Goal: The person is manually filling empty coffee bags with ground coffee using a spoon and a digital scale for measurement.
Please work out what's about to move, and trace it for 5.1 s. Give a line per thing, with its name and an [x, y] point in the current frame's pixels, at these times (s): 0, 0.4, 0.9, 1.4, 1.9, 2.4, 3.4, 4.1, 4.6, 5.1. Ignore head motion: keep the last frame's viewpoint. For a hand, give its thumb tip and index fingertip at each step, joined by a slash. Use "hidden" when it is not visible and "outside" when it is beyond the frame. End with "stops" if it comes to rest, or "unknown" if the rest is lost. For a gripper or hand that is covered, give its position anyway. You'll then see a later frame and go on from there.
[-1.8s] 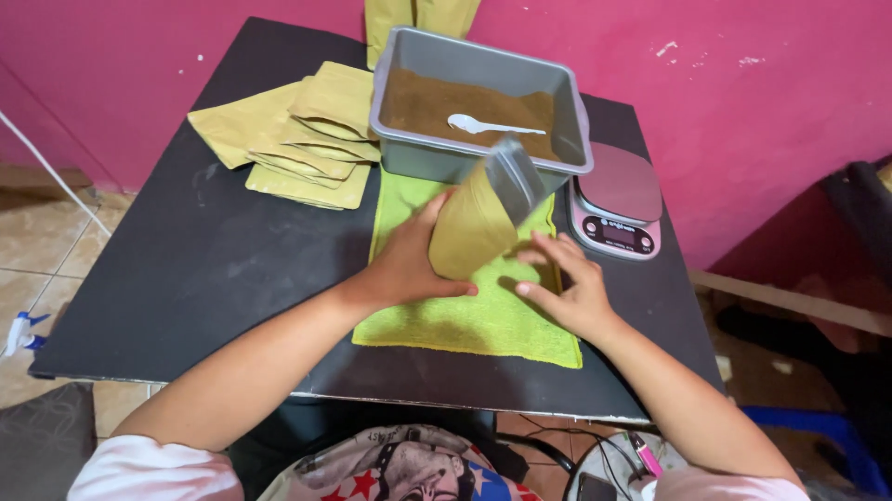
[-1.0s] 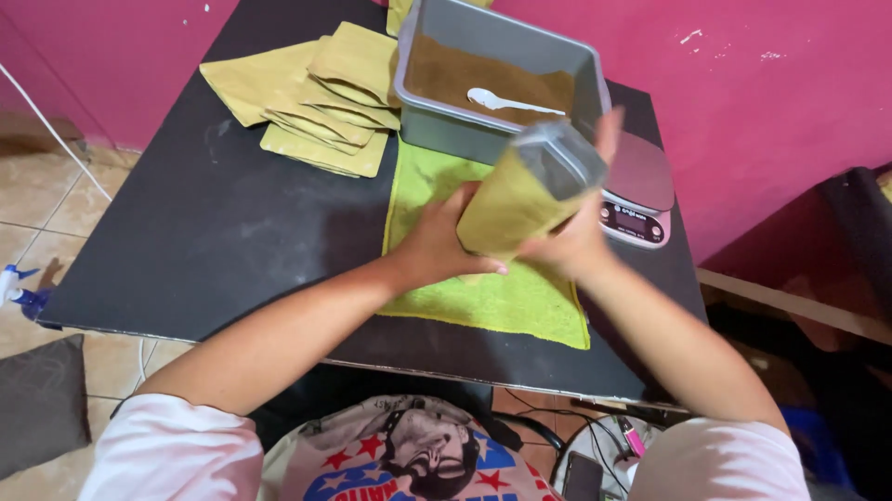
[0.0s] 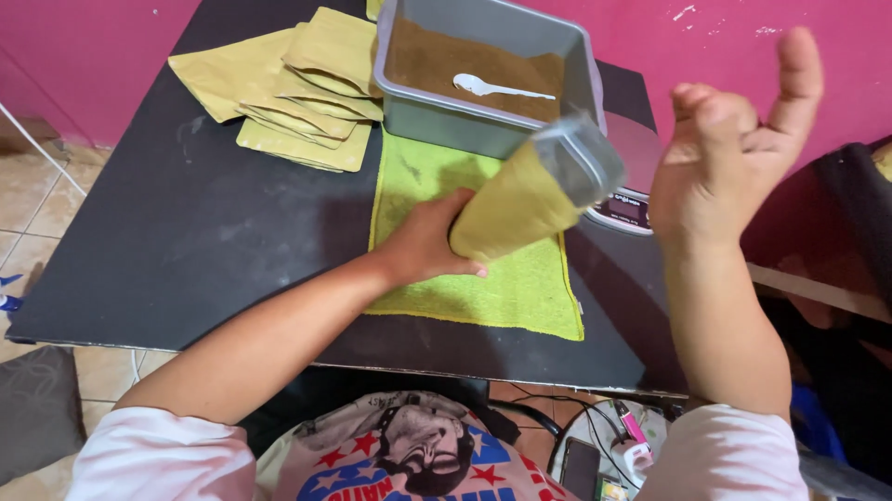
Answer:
yellow kraft coffee pouch: [534, 192] [485, 88] outside [276, 32] outside [463, 3] [425, 34] stops
grey plastic tub of ground coffee: [485, 74] [485, 81] [480, 65] [485, 181] [489, 198] [489, 198] [470, 204] [476, 197] stops
white plastic spoon: [498, 89] [498, 89] [498, 89] [498, 89] [498, 205] [515, 199] [422, 147] [546, 237] [565, 257] [447, 184]
left hand: [475, 277]/[481, 205] [451, 201]/[433, 103] [269, 111]/outside [260, 127]/[189, 25] [256, 114]/[173, 11] [385, 40]/outside [298, 219]/[359, 191] [297, 214]/[363, 185] stops
right hand: [689, 112]/[781, 41] [589, 132]/[590, 121] [486, 134]/[509, 128] [487, 313]/[499, 262] [526, 211]/[531, 206] [548, 194]/[543, 187] [434, 146]/[430, 145] [534, 224]/[545, 214] [568, 244]/[582, 240] [450, 180]/[449, 185]

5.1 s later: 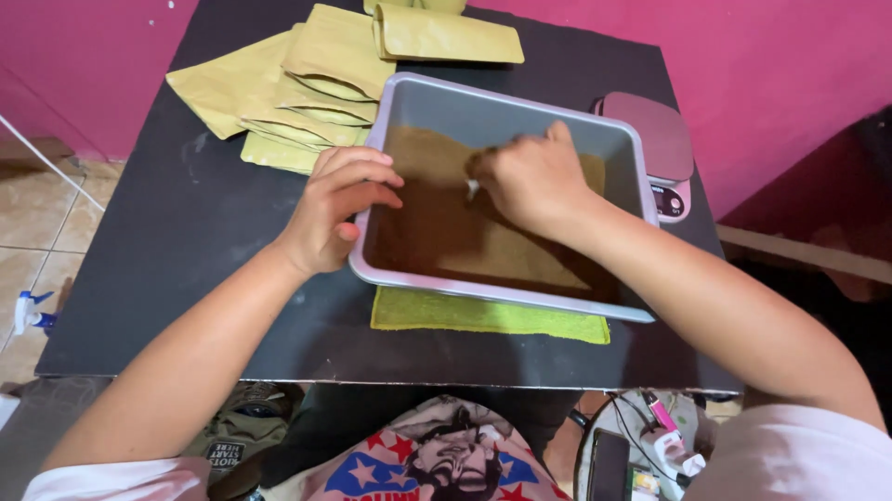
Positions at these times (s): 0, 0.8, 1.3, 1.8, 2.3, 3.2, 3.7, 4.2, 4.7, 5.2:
grey plastic tub of ground coffee: [507, 199] [506, 196] [507, 202] [501, 206] [502, 215] [511, 218] stops
white plastic spoon: [474, 185] [500, 179] [527, 193] [476, 171] [423, 149] [428, 134] [429, 129] [425, 125] [432, 128] [449, 148]
left hand: [341, 245]/[400, 204] [345, 248]/[401, 204] [346, 249]/[396, 209] [348, 252]/[393, 212] [346, 260]/[393, 204] [155, 111]/[140, 140] [185, 155]/[159, 162] [192, 154]/[158, 165] [189, 153]/[150, 165] [186, 159]/[148, 179]
right hand: [481, 186]/[479, 190] [516, 183]/[511, 181] [535, 178]/[537, 176] [464, 161]/[463, 155] [448, 145]/[452, 146] [465, 131]/[456, 123] [464, 125]/[470, 126] [462, 124]/[464, 131] [462, 132]/[467, 138] [480, 143]/[473, 140]

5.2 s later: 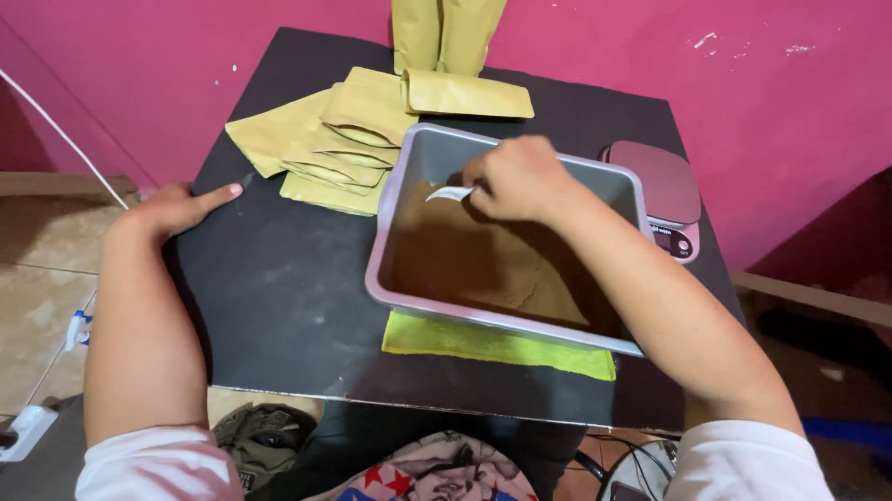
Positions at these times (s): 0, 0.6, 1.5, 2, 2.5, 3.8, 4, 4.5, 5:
white plastic spoon: [459, 192] [438, 176] [443, 199] [446, 205] [477, 188] [454, 219] [454, 217] [508, 189] [484, 183]
right hand: [486, 189]/[480, 186] [474, 187]/[460, 182] [471, 199]/[470, 197] [472, 199]/[469, 195] [499, 192]/[500, 187] [477, 216]/[470, 211] [482, 219]/[474, 212] [536, 184]/[542, 188] [484, 178]/[489, 175]

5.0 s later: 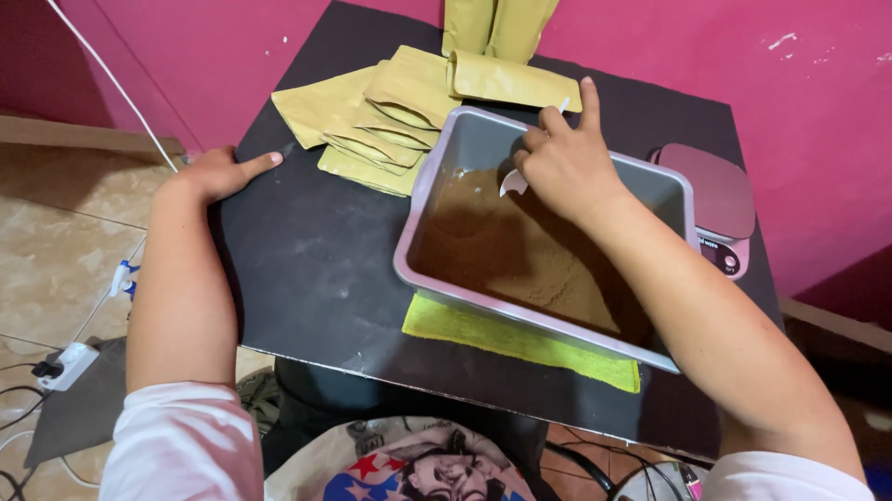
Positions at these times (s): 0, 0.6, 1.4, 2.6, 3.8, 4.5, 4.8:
white plastic spoon: [527, 164] [479, 151] stops
left hand: [274, 159]/[242, 167] [282, 161]/[247, 169] [282, 161]/[246, 166] [280, 158]/[242, 164] [277, 163]/[246, 167] [264, 168]/[262, 179] [263, 164]/[259, 181]
right hand: [527, 161]/[533, 158] [485, 264]/[472, 251] [491, 202]/[524, 197] [468, 240]/[469, 232] [492, 197]/[488, 193] [484, 227]/[510, 224] [486, 227]/[513, 227]

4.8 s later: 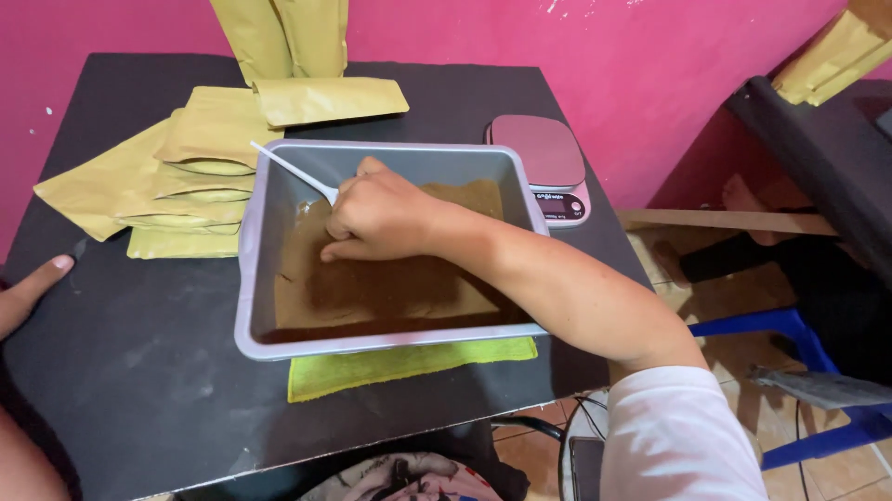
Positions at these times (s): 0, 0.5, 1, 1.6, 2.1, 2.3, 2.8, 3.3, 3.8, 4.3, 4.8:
grey plastic tub of ground coffee: [390, 246] [390, 246] [390, 246] [390, 246] [378, 251] [376, 248] [370, 253] [368, 247] [369, 249] [378, 252] [381, 258]
white plastic spoon: [302, 175] [302, 175] [300, 181] [362, 180] [454, 182] [463, 179] [455, 187] [460, 204] [487, 283] [483, 266] [417, 231]
left hand: [64, 254]/[69, 274] [64, 264]/[22, 274] [69, 259]/[29, 273] [75, 223]/[43, 183] [266, 370]/[270, 350] [265, 348]/[267, 350] [259, 349]/[265, 358] [265, 344]/[272, 352] [270, 347]/[273, 351] [262, 364]/[273, 355] [263, 368]/[273, 359]
right hand: [331, 250]/[359, 241] [343, 236]/[348, 228] [342, 196]/[313, 190] [371, 164]/[375, 159] [484, 176]/[475, 166] [484, 184]/[500, 188] [471, 185]/[479, 189] [484, 192]/[489, 202] [494, 282]/[507, 278] [485, 267]/[508, 256] [430, 231]/[435, 224]

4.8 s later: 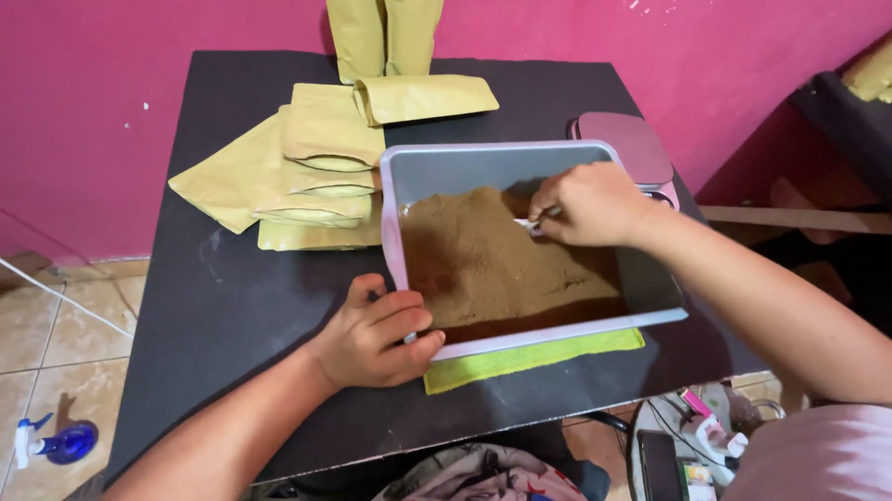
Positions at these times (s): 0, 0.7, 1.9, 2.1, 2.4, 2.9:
white plastic spoon: [532, 223] [517, 209] [474, 196] [472, 193] [469, 181] [548, 196]
left hand: [436, 348]/[441, 340] [434, 346]/[441, 337] [395, 362]/[405, 314] [404, 369]/[419, 318] [404, 368]/[414, 316] [412, 338]/[413, 275]
right hand: [550, 223]/[550, 217] [551, 208]/[540, 205] [483, 193]/[485, 190] [485, 196]/[484, 190] [504, 183]/[489, 182] [571, 167]/[579, 169]

